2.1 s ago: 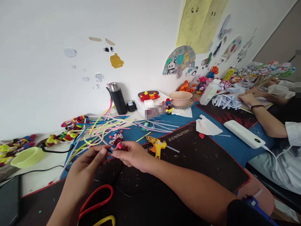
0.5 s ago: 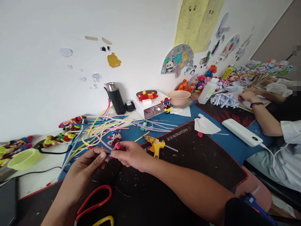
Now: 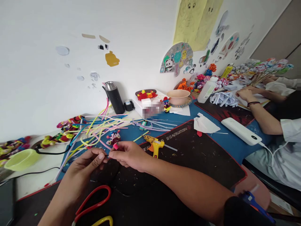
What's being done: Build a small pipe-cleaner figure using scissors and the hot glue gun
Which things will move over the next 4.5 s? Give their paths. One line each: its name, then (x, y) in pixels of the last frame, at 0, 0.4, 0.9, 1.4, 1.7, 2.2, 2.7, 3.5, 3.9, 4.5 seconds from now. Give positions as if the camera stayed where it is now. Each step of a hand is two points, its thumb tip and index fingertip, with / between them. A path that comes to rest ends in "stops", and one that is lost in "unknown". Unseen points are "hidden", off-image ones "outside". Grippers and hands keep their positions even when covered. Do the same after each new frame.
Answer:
pink lighter: (116, 147) (116, 147) (116, 146) (115, 146) (115, 147) (115, 147) (114, 147) (115, 147) (113, 150) (131, 132)
left hand: (106, 153)/(105, 157) (107, 153)/(105, 158) (108, 153)/(106, 158) (103, 153)/(105, 152) (105, 154)/(105, 154) (106, 153)/(106, 157) (106, 153)/(105, 158) (104, 153)/(104, 157) (104, 153)/(103, 158) (135, 157)/(133, 161)
right hand: (101, 155)/(112, 155) (100, 155)/(113, 154) (101, 155)/(112, 155) (102, 155)/(112, 154) (103, 155)/(112, 154) (101, 155)/(112, 155) (101, 156)/(113, 155) (101, 155)/(112, 153) (100, 160)/(111, 158) (114, 137)/(122, 140)

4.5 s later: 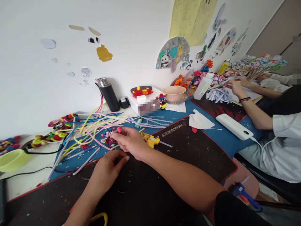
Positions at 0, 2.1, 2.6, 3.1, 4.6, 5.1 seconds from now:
pink lighter: (119, 130) hidden (40, 208) stops
right hand: (107, 135)/(116, 138) (97, 148)/(101, 155) (105, 136)/(106, 147) (103, 138)/(106, 148) (101, 138)/(104, 148) (102, 140)/(106, 149)

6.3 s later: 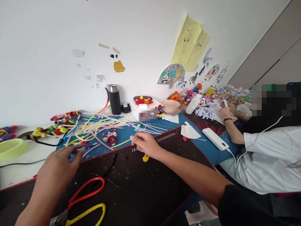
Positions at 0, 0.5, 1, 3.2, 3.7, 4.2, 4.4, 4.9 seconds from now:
red and yellow handled scissors: (73, 208) (73, 208) (73, 208) (94, 161) (100, 160) (105, 157) (106, 158) (107, 159)
black pipe cleaner: (112, 164) (112, 164) (112, 164) hidden (85, 150) (81, 146) (80, 144) (81, 143)
left hand: (83, 148)/(82, 148) (70, 148)/(70, 149) (105, 159)/(101, 163) unknown
right hand: (127, 136)/(134, 144) (113, 195)/(120, 193) (109, 178)/(114, 179) (92, 177)/(99, 170) (89, 167)/(96, 175) (105, 155)/(91, 168) (108, 157)/(89, 169) (100, 160)/(96, 168)

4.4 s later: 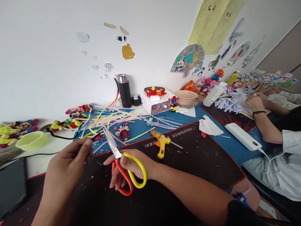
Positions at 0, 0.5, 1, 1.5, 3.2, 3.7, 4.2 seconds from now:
red and yellow handled scissors: (119, 157) (119, 157) (121, 159) (121, 160) (118, 162) stops
black pipe cleaner: (92, 139) (93, 139) (101, 144) (106, 143) hidden hidden (104, 145)
left hand: (92, 142)/(93, 144) (91, 142)/(93, 143) (101, 147)/(101, 147) (103, 147)/(102, 149) unknown
right hand: (122, 157)/(103, 166) (113, 159)/(110, 164) (106, 168)/(114, 168) (104, 171)/(115, 170) (103, 175)/(116, 174) (101, 179)/(117, 176) (103, 176)/(113, 173)

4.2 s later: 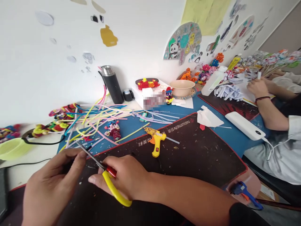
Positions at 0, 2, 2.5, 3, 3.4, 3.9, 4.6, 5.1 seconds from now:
red and yellow handled scissors: (104, 169) (101, 170) (107, 162) (163, 155) (172, 148) (169, 150) (167, 153) (166, 154)
black pipe cleaner: (86, 151) hidden hidden (116, 154) (129, 153) (131, 154) stops
right hand: (86, 186)/(99, 180) (83, 188)/(102, 182) (83, 178)/(97, 175) (160, 152)/(151, 163) (172, 145)/(160, 154) (169, 148)/(158, 156) (165, 151)/(156, 158) (163, 153)/(154, 161)

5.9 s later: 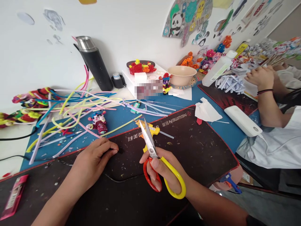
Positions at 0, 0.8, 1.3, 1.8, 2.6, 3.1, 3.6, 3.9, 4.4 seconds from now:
right hand: (149, 158)/(142, 163) (148, 163)/(140, 165) (147, 165)/(140, 165) stops

